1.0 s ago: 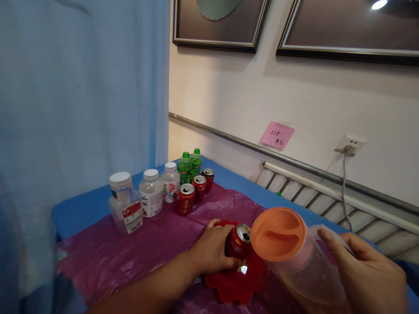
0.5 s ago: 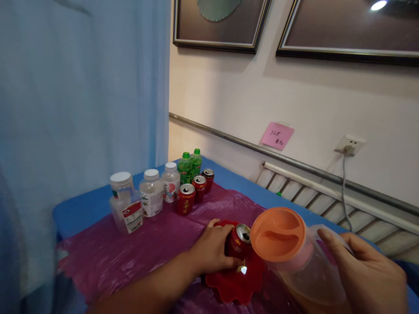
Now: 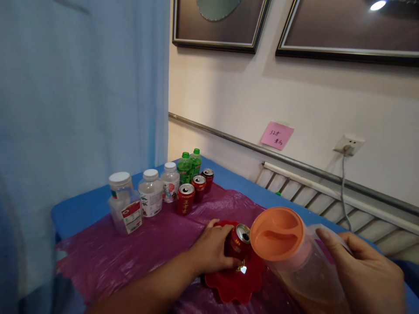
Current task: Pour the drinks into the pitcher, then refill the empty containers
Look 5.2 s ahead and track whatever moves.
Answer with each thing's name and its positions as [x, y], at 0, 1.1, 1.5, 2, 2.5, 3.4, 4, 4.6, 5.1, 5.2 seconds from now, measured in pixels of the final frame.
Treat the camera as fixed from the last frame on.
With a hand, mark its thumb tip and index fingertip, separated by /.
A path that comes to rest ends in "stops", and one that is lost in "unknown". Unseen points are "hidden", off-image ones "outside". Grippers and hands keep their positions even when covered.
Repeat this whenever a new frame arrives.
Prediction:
clear pitcher with orange lid: [300, 266] [299, 265] [300, 265] [298, 266] [299, 266] [300, 266] [297, 263] stops
right hand: [316, 232]/[324, 248] [316, 231]/[323, 249] [317, 233]/[323, 248] [318, 231]/[326, 251] [318, 233]/[324, 249] [317, 231]/[323, 248] [319, 228]/[330, 256] stops

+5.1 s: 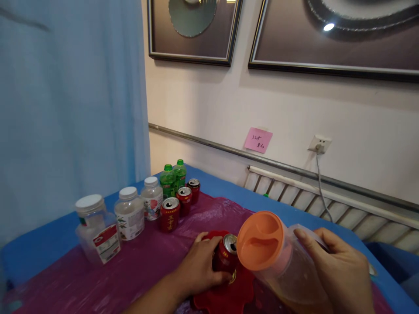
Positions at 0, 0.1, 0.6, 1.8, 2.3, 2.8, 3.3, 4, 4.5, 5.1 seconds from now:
right hand: [299, 228]/[313, 257] [299, 227]/[312, 258] [298, 228]/[313, 258] [299, 230]/[313, 258] [297, 233]/[306, 254] [298, 235]/[306, 252] [299, 233]/[307, 252] [300, 234]/[309, 254] [299, 234]/[308, 253] [301, 234]/[311, 257]

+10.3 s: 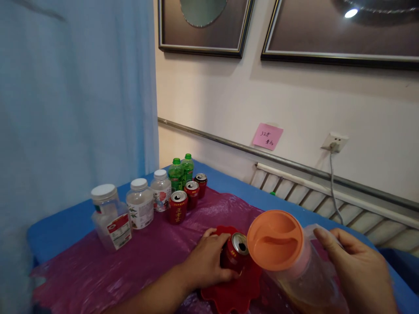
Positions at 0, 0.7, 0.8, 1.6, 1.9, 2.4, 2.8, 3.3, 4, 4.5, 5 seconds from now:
clear pitcher with orange lid: [296, 269] [281, 234] [283, 234] [284, 232] stops
red drink can: [235, 253] [234, 247] [234, 246] [234, 242] [237, 243] [237, 248] [255, 251] [397, 307] [389, 291] [400, 309] [400, 309]
left hand: [238, 283]/[241, 246] [234, 269]/[237, 235] [233, 266]/[236, 234] [233, 257]/[236, 229] [235, 257]/[238, 230] [231, 260]/[242, 239] [236, 266]/[240, 230] [235, 245]/[236, 227] [232, 241]/[234, 226] [234, 239]/[235, 225] [218, 213]/[217, 206]
right hand: [314, 229]/[327, 254] [325, 218]/[318, 236] [325, 219]/[316, 232] [345, 223]/[343, 229] [282, 260]/[288, 247] [233, 259]/[245, 234] [251, 257]/[265, 240] [391, 299]/[413, 301] [381, 277]/[410, 286] unknown

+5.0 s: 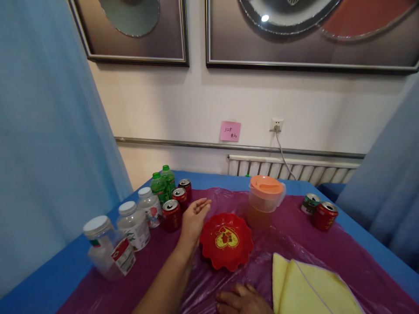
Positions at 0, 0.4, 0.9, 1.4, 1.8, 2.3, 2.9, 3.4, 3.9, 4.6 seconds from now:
clear pitcher with orange lid: [264, 202] [264, 202] [264, 202] [264, 202] [264, 202] [264, 202] [260, 201] [267, 200] [272, 211] [271, 217]
red drink can: [172, 215] [172, 215] [171, 212] [193, 212] [230, 211] [219, 213] [221, 218] [221, 223] [226, 227] [228, 230]
left hand: [210, 204]/[207, 201] [188, 206]/[180, 195] [179, 207]/[162, 197] [206, 206]/[191, 200] [235, 217]/[227, 200] [227, 218]/[220, 206] [224, 224]/[218, 209] [225, 232]/[219, 212] [233, 242]/[228, 217] [233, 248]/[230, 218]
right hand: outside/[212, 310] outside/[214, 310] [233, 307]/[227, 284] [231, 245]/[227, 222] [225, 225]/[231, 203] [256, 214]/[254, 209] [281, 182]/[273, 188] [284, 174]/[287, 189] [279, 182]/[284, 192] [274, 187]/[281, 197]

